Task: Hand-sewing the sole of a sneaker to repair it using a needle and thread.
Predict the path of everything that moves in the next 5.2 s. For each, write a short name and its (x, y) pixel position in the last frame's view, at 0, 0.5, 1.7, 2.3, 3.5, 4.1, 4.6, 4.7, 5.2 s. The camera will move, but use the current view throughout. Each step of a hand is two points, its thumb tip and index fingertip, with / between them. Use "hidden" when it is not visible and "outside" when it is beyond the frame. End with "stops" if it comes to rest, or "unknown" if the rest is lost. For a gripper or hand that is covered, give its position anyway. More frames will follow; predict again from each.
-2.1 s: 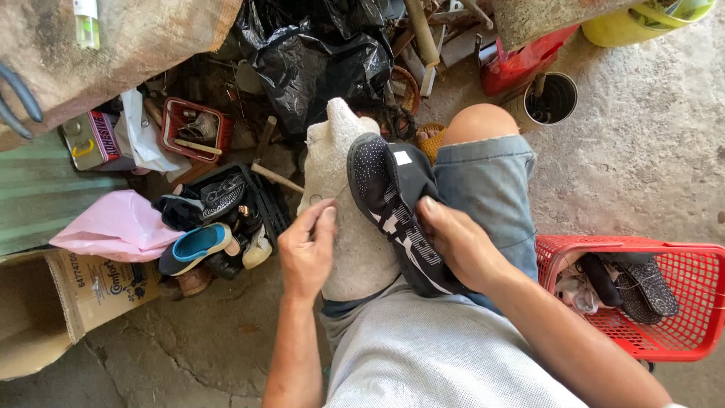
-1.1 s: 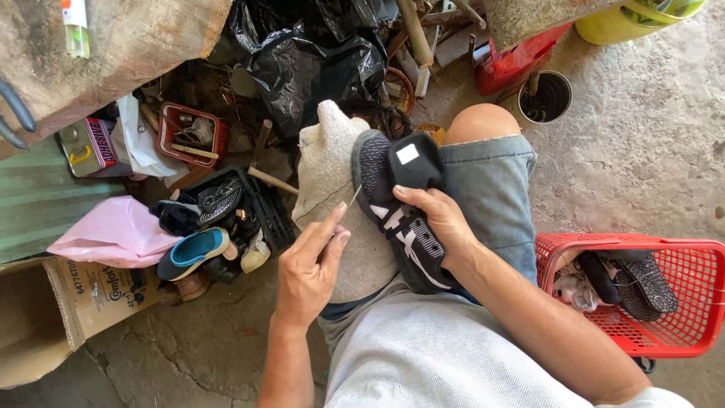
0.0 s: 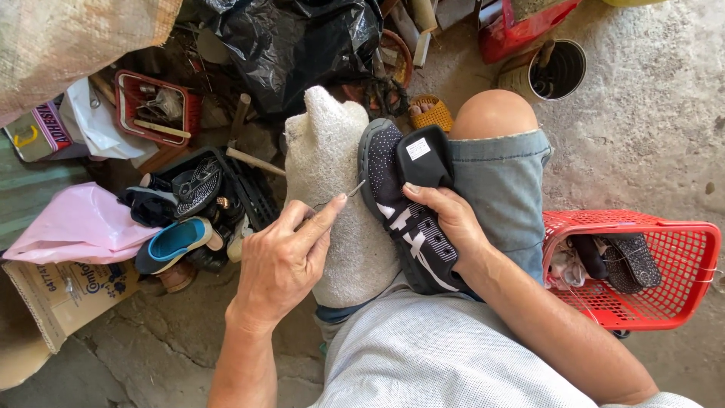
black knit sneaker with white stripes: (412, 209) (413, 206) (412, 200) (397, 227) (401, 248) (397, 226) (416, 213) (415, 210) (407, 199)
sewing awl with wooden handle: (349, 194) (348, 192) (366, 183) (337, 210) (327, 226) (332, 211) (353, 188) (347, 191) (214, 206)
left hand: (322, 223)/(348, 203) (318, 221)/(346, 199) (321, 210)/(359, 184) (305, 234)/(329, 209) (312, 244)/(328, 231) (308, 216)/(330, 207) (332, 202)/(350, 191) (325, 196)/(340, 197) (257, 217)/(200, 216)
right hand: (402, 187)/(415, 202) (402, 187)/(417, 202) (407, 202)/(388, 202) (437, 238)/(419, 224) (422, 246)/(408, 241) (382, 218)/(381, 227) (389, 219)/(398, 231) (412, 221)/(394, 202) (425, 230)/(405, 202)

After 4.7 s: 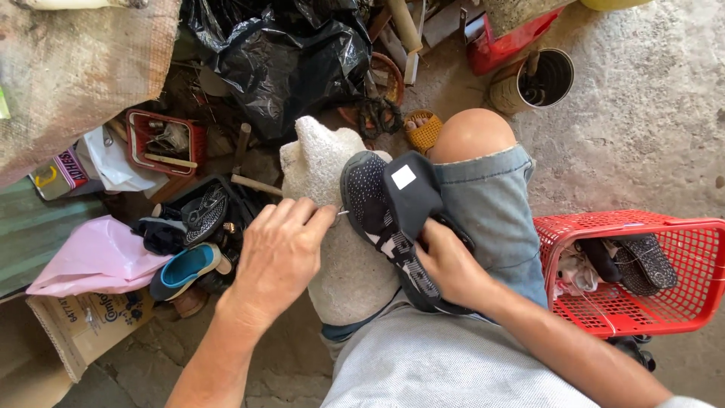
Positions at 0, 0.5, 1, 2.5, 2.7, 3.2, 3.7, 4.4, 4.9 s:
black knit sneaker with white stripes: (403, 229) (394, 219) (400, 239) (418, 265) (417, 264) (403, 234) (404, 234) (401, 229) (399, 232)
sewing awl with wooden handle: (340, 213) (214, 235) (331, 208) hidden hidden (301, 250) (313, 293) (288, 282) (215, 299)
black thread: hidden (317, 219) (320, 225) (334, 221) (331, 223) (317, 229) (309, 235) (312, 240) (310, 220)
left hand: (318, 219)/(333, 219) (255, 243)/(202, 245) (359, 240)/(333, 150) (322, 224)/(330, 235) (317, 231)/(303, 269) (292, 248)/(292, 266) (313, 289)/(316, 261) (323, 265)/(327, 265) (206, 293)/(231, 301)
right hand: (406, 237)/(388, 220) (419, 246)/(397, 220) (557, 281)/(550, 254) (363, 239)/(335, 181) (365, 236)/(334, 178) (468, 238)/(463, 229) (463, 271)/(485, 283) (459, 275)/(475, 284) (458, 301)/(484, 299)

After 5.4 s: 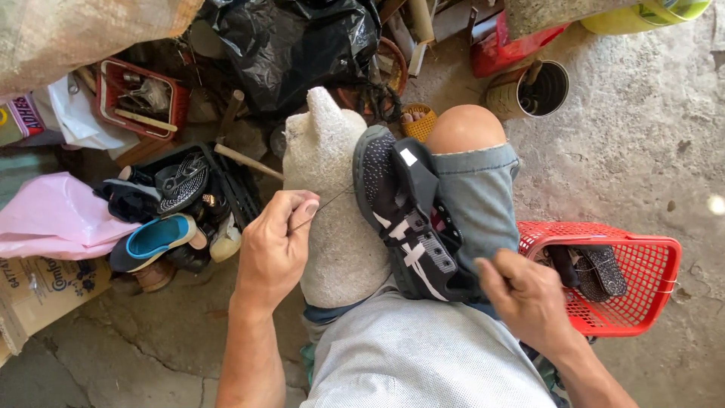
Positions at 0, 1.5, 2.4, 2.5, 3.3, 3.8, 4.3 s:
black knit sneaker with white stripes: (412, 218) (412, 218) (406, 217) (407, 217) (422, 232) (413, 224) (422, 220)
sewing awl with wooden handle: hidden (340, 223) (345, 244) (337, 244) (286, 250) (356, 207) (334, 207)
black thread: (333, 198) (349, 207) (356, 205) (358, 205) (333, 197) stops
left hand: (310, 207)/(312, 205) (365, 211)/(356, 201) (356, 208)/(360, 213) (355, 205)/(359, 211) (298, 253)/(287, 219) (325, 242)/(347, 211) (306, 243)/(326, 208)
right hand: (481, 267)/(512, 290) (508, 271)/(474, 293) (443, 278)/(427, 268) (445, 279)/(417, 264) (411, 210)/(410, 217) (414, 208)/(400, 214) (426, 202)/(411, 204)

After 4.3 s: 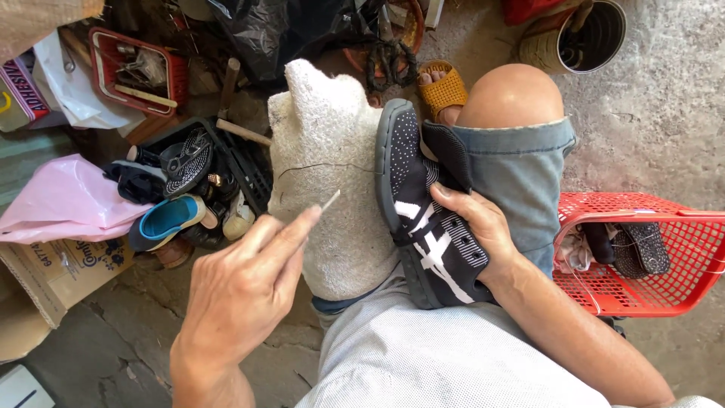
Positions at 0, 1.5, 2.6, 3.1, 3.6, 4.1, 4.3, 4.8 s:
black knit sneaker with white stripes: (433, 209) (371, 274) (334, 303) (360, 242) (416, 214) (417, 206) (417, 206) (411, 207)
sewing awl with wooden handle: (326, 204) (197, 308) hidden hidden hidden (342, 215) stops
left hand: (297, 246)/(317, 207) (202, 355)/(218, 301) (186, 346)/(193, 303) (277, 261)/(280, 239) (311, 269)/(312, 236) (318, 257)/(333, 225) stops
right hand: (436, 191)/(421, 191) (343, 315)/(346, 303) (357, 352)/(340, 324) (375, 297)/(385, 301) (415, 204)/(395, 213) (420, 203)/(399, 199) (418, 204)/(399, 206) (415, 206)/(398, 218)

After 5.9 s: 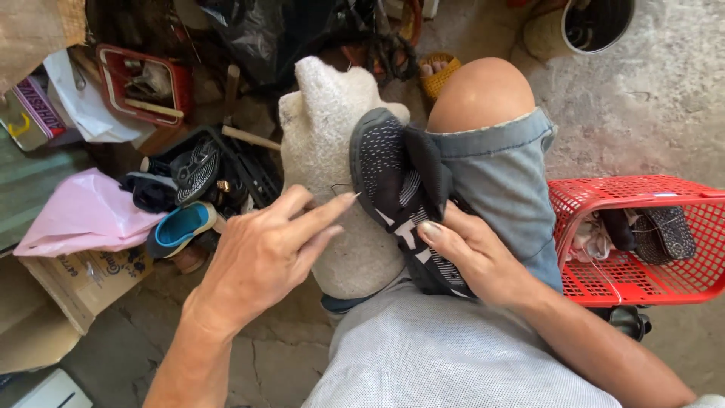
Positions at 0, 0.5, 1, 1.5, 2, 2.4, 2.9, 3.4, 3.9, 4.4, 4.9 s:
black knit sneaker with white stripes: (408, 204) (404, 237) (395, 234) (394, 244) (417, 211) (422, 207) (423, 204) (417, 206) (418, 227) (430, 241) (421, 234)
sewing awl with wooden handle: (356, 196) (324, 236) (320, 235) (321, 229) (336, 209) (356, 193) (362, 189) (283, 223) (314, 248) (289, 282) (259, 325)
black thread: (339, 188) (307, 230) (298, 242) (289, 240) (330, 214) (330, 214) (326, 208) (322, 200) (322, 214) (314, 230) (312, 256)
left hand: (335, 224)/(348, 193) (302, 259)/(319, 238) (301, 258)/(314, 236) (302, 252)/(312, 231) (311, 215)/(336, 211) (332, 198)/(355, 193) (362, 202)/(348, 200) (317, 245)/(264, 243) (341, 231)/(336, 208) (344, 258)/(343, 268) (298, 296)/(297, 308)
right hand: (430, 229)/(430, 240) (589, 248)/(595, 240) (454, 258)/(438, 244) (468, 291)/(452, 293) (406, 199)/(402, 202) (398, 206)/(397, 221) (434, 218)/(415, 201) (474, 261)/(457, 253) (493, 240)/(501, 196) (384, 237)/(348, 159) (418, 241)/(413, 168)

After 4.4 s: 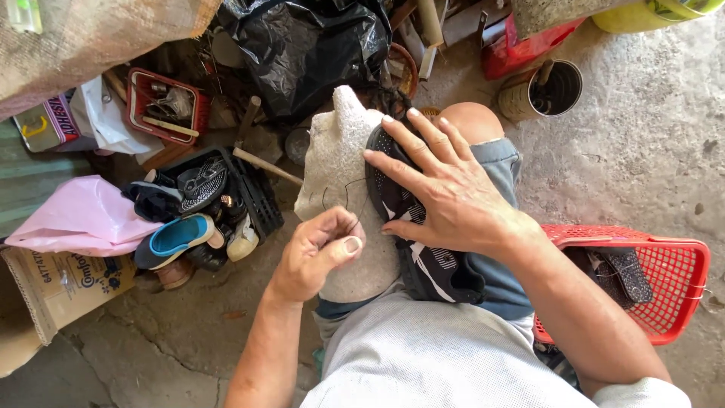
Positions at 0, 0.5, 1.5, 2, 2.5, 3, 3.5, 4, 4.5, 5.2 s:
black knit sneaker with white stripes: (428, 236) (424, 218) (424, 218) (422, 214) (424, 211) (422, 213) (423, 211) (420, 205) stops
sewing awl with wooden handle: (307, 254) (280, 283) (340, 224) (265, 262) (333, 259) (395, 256) (320, 228) (364, 201) (367, 198) (348, 205)
black thread: (343, 195) (356, 189) (356, 189) (356, 189) (368, 192) (358, 202) (345, 208) (334, 212) (334, 212) hidden
left hand: (357, 236)/(354, 247) (319, 258)/(313, 275) (367, 206)/(370, 203) (294, 234)/(286, 205) (367, 213)/(375, 199) (377, 216)/(381, 194) (341, 223)/(332, 196) (338, 235)/(356, 204) (339, 237)/(359, 202) (350, 209)/(380, 187)
right hand: (388, 230)/(367, 155) (422, 224)/(422, 158) (544, 291)/(545, 277) (460, 265)/(468, 268) (551, 293)/(543, 319) (464, 263)/(439, 248) (457, 241)/(443, 216) (417, 204)/(421, 219) (416, 205)/(418, 221) (408, 211)/(411, 226)

